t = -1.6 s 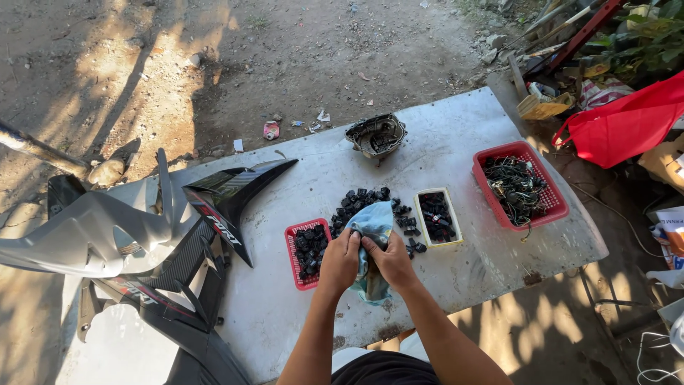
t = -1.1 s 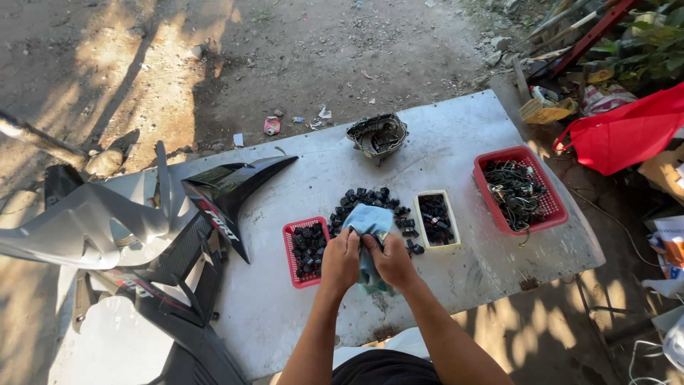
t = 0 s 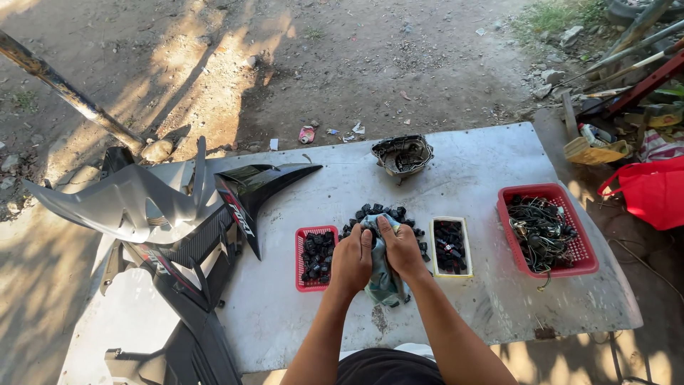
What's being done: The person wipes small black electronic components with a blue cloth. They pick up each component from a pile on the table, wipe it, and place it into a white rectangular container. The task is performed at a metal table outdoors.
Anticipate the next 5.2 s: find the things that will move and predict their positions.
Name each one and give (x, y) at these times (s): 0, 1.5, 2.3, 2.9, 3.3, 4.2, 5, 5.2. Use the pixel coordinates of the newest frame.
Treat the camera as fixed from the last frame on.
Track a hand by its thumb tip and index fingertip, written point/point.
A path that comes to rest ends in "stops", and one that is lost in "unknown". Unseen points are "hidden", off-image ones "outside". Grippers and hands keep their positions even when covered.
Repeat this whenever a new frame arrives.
stained blue cloth: (381, 260) (397, 262) (382, 260) (377, 260) (373, 253) (370, 260) (372, 253) (376, 272)
left hand: (365, 231)/(368, 237) (389, 242)/(389, 253) (372, 245)/(373, 255) (355, 240)/(359, 234) (358, 247)/(357, 226) (363, 246)/(364, 255) (359, 243)/(363, 258) (363, 246)/(364, 261)
right hand: (381, 213)/(383, 243) (387, 231)/(387, 242) (376, 229)/(373, 229) (372, 227)/(374, 236) (361, 245)/(358, 244) (370, 234)/(361, 233) (364, 241)/(364, 223) (369, 234)/(366, 247)

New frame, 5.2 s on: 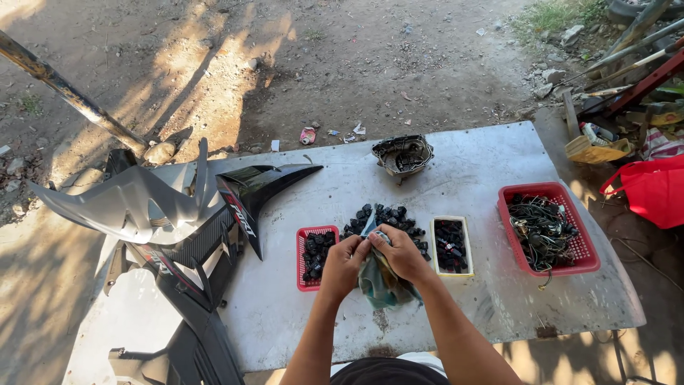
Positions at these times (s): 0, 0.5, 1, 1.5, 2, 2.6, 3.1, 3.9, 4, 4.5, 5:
stained blue cloth: (379, 267) (379, 265) (374, 261) (372, 259) (371, 265) (372, 267) (373, 269) (385, 262) (382, 263) (373, 260) (363, 264)
left hand: (367, 241)/(368, 257) (362, 237)/(364, 246) (356, 231)/(357, 234) (358, 232)/(357, 223) (357, 234)/(357, 224) (355, 241)/(352, 228) (356, 239)/(359, 229) (362, 242)/(359, 233) (366, 244)/(360, 229) (363, 236)/(357, 230) (365, 237)/(361, 243)
right hand: (372, 230)/(370, 244) (368, 236)/(366, 244) (367, 237)/(368, 243) (354, 252)/(358, 229) (359, 246)/(357, 235) (362, 247)/(363, 238) (365, 247)/(363, 245) (406, 220)/(399, 225) (401, 225)/(394, 224) (390, 225)/(383, 217) (367, 236)/(354, 222)

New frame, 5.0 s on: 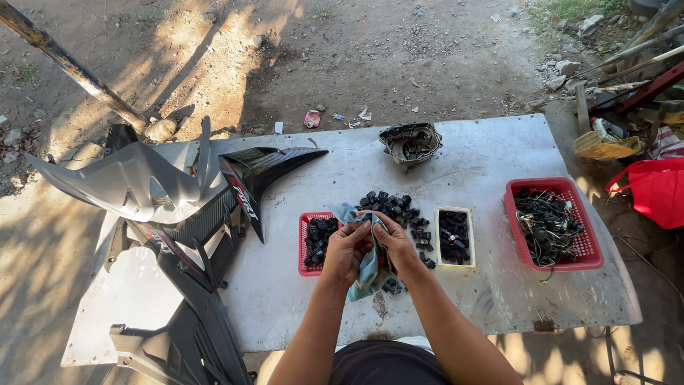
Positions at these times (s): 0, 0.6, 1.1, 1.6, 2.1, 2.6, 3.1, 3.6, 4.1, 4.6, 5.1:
stained blue cloth: (366, 251) (369, 252) (373, 260) (376, 262) (379, 261) (377, 262) (378, 260) (378, 256) (378, 258) (379, 255) (380, 251)
left hand: (369, 224)/(364, 230) (372, 226)/(369, 234) (375, 227)/(373, 236) (381, 228)/(377, 234) (382, 227)/(379, 234) (382, 229)/(376, 237) (378, 225)/(375, 233) (379, 225)/(373, 235) (382, 231)/(375, 238) (386, 231)/(382, 236) (391, 232)/(388, 235)
right hand: (372, 223)/(359, 208) (378, 215)/(360, 216) (385, 214)/(368, 218) (389, 215)/(375, 222) (385, 213)/(374, 225) (388, 213)/(374, 224) (383, 216)/(368, 219) (385, 215)/(373, 222) (389, 214)/(376, 229) (388, 211)/(377, 226) (394, 211)/(384, 221)

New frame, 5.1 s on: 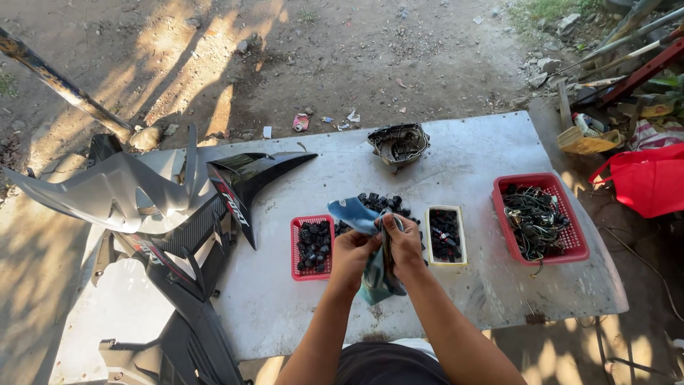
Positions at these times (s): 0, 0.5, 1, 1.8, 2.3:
stained blue cloth: (375, 253) (374, 264) stops
left hand: (386, 234)/(382, 237) (369, 227)/(368, 221) (374, 222)/(372, 221) (372, 223)/(376, 218) (377, 228)/(378, 222)
right hand: (388, 212)/(378, 223) (373, 218)/(365, 216) (374, 219)/(372, 220) (379, 219)/(371, 228) (383, 211)/(379, 221)

